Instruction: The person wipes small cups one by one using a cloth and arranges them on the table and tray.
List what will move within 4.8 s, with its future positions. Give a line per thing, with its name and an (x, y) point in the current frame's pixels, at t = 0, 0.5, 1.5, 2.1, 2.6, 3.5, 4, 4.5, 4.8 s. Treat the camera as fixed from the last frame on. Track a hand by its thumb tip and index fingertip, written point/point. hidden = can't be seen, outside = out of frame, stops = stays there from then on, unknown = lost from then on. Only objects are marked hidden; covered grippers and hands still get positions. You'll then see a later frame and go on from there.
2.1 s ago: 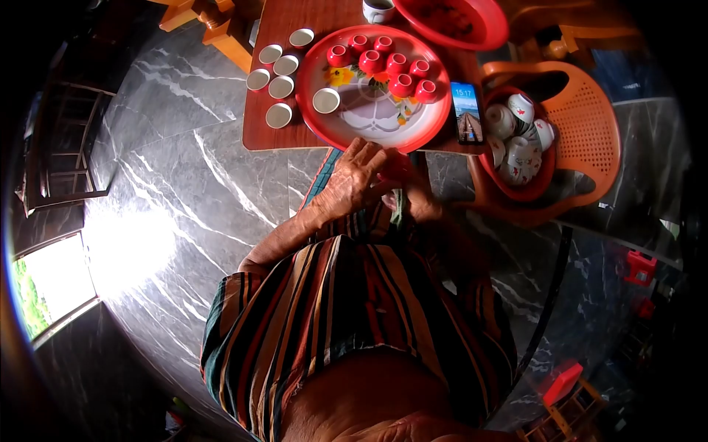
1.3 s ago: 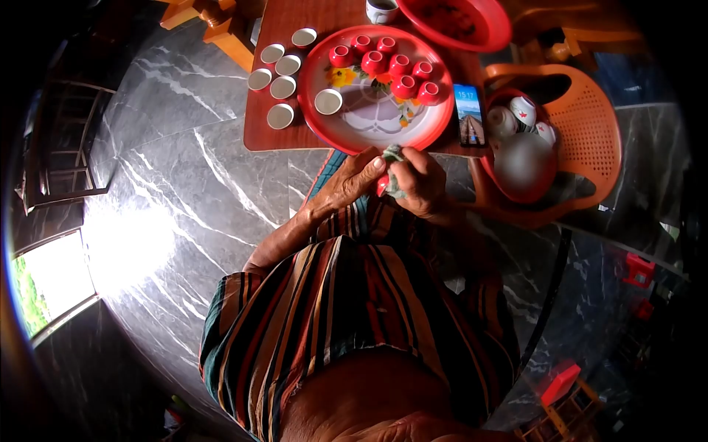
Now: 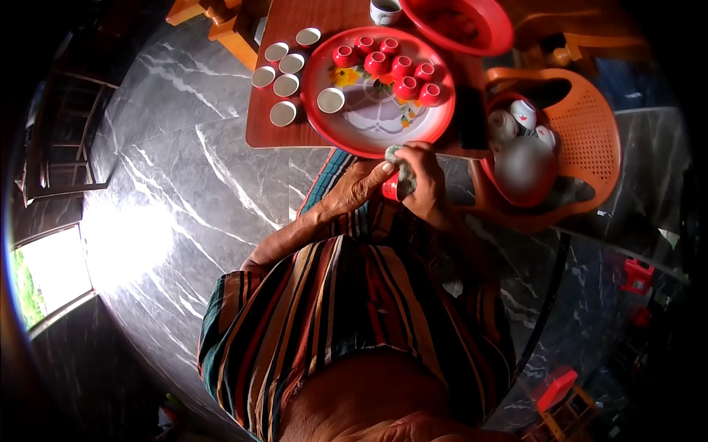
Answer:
small red cup with white inside: (391, 185) (401, 172) (394, 169) (363, 126) (365, 120) (359, 122) stops
small red cup with white inside: (345, 55) (345, 55) (345, 55) (345, 55) (345, 55) (345, 55) (348, 53) (399, 137) (402, 169)
pale green cloth: (403, 172) (401, 208) (401, 202) (406, 183) (404, 184) (410, 185) (411, 193) (431, 150) (410, 157)
left hand: (391, 165)/(394, 174) (397, 189)/(396, 151) (392, 185)/(391, 148) (370, 140)/(360, 108) (364, 135)/(363, 110) (353, 92)/(344, 73) (351, 61)/(348, 44) (384, 112)/(393, 129) (407, 149)/(404, 155)
right hand: (391, 178)/(399, 151) (397, 168)/(381, 181) (394, 159)/(387, 158) (419, 163)/(399, 168) (415, 165)/(396, 168) (434, 176)/(391, 163) (426, 178)/(391, 170) (426, 158)/(424, 130) (406, 163)/(411, 133)

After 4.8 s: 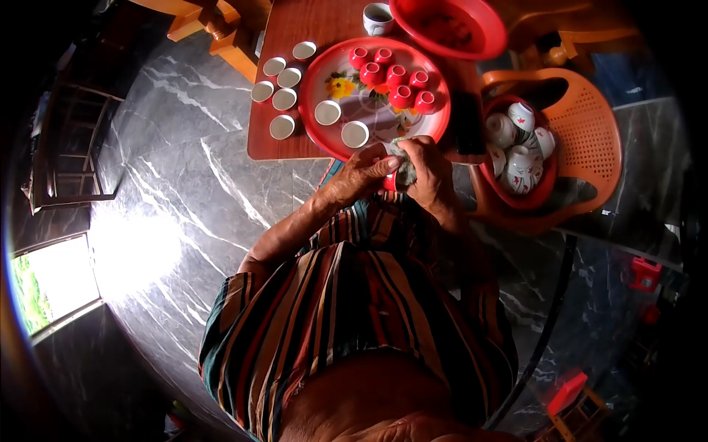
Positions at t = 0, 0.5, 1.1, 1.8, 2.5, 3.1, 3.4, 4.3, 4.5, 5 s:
small red cup with white inside: (391, 178) (391, 186) (390, 195) (400, 177) (394, 176) (393, 183) (391, 194) (389, 181) (387, 189) (387, 178)
pale green cloth: (403, 166) (404, 211) (401, 176) (404, 207) (411, 180) (413, 182) (402, 181) (408, 179) (398, 184) (397, 218)
left hand: (397, 158)/(396, 163) (400, 194)/(404, 158) (398, 178)/(396, 180) (397, 198)/(385, 159) (400, 199)/(386, 165) (398, 194)/(386, 173) (393, 177)/(396, 190) (393, 188)/(386, 171) (393, 186)/(393, 170) (386, 202)/(394, 166)
right hand: (399, 172)/(401, 142) (393, 177)/(386, 173) (393, 181)/(399, 154) (399, 168)/(394, 165) (384, 176)/(395, 155) (394, 178)/(401, 165) (388, 183)/(396, 157) (396, 181)/(405, 156) (394, 184)/(391, 157) (385, 187)/(385, 174)

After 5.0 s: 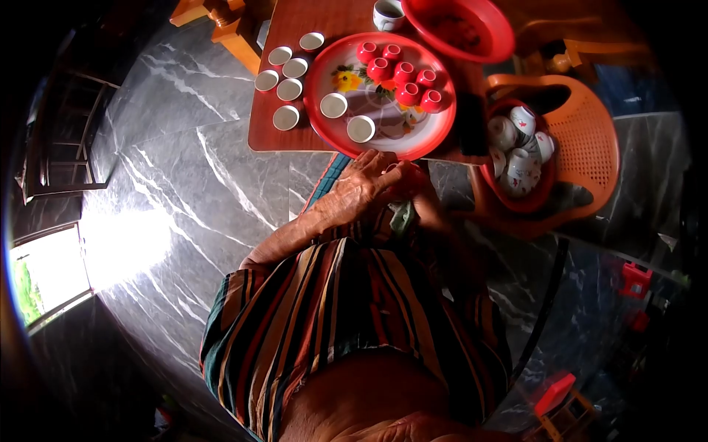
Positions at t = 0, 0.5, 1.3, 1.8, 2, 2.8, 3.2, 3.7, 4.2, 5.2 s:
small red cup with white inside: (396, 175) (398, 191) (409, 173) (397, 188) (403, 177) (402, 183) (398, 184) (407, 178) (392, 180) (385, 177)
pale green cloth: (402, 215) (415, 182) (407, 208) (407, 190) (420, 174) (421, 177) (416, 176) (405, 213) (405, 188) (399, 181)
left hand: (394, 199)/(405, 164) (402, 173)/(399, 186) (402, 191)/(397, 157) (401, 181)/(403, 169) (402, 194)/(395, 167) (404, 174)/(392, 178) (401, 183)/(396, 178) (400, 196)/(401, 162) (396, 181)/(392, 168) (390, 181)/(389, 171)
right hand: (391, 184)/(391, 170) (401, 177)/(414, 145) (401, 171)/(401, 156) (401, 186)/(401, 154) (398, 180)/(408, 148) (406, 180)/(415, 152) (402, 180)/(406, 151) (391, 186)/(393, 170) (400, 174)/(395, 154) (396, 182)/(400, 162)

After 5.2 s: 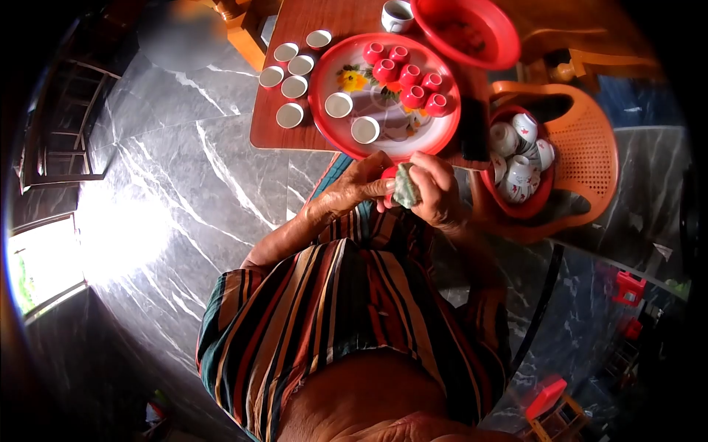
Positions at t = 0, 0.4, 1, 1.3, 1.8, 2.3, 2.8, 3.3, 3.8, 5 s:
small red cup with white inside: (391, 180) (394, 170) (389, 178) (390, 183) (397, 176) (400, 178) (391, 176) (403, 175) (386, 203) (391, 167)
pale green cloth: (405, 186) (415, 167) (402, 189) (406, 181) (413, 180) (422, 177) (410, 184) (406, 217) (401, 193) (406, 188)
left hand: (396, 185)/(395, 174) (395, 196)/(395, 158) (394, 192)/(389, 176) (396, 197)/(395, 164) (395, 192)/(391, 166) (399, 201)/(401, 164) (397, 196)/(398, 167) (394, 200)/(403, 159) (392, 185)/(391, 192) (384, 160)/(395, 160)
right hand: (401, 186)/(407, 167) (392, 170)/(401, 151) (396, 182)/(398, 162) (395, 180)/(398, 157) (406, 177)/(410, 158) (395, 174)/(404, 157) (400, 178)/(408, 155) (398, 171)/(391, 164) (386, 190)/(394, 168) (388, 187)/(398, 177)

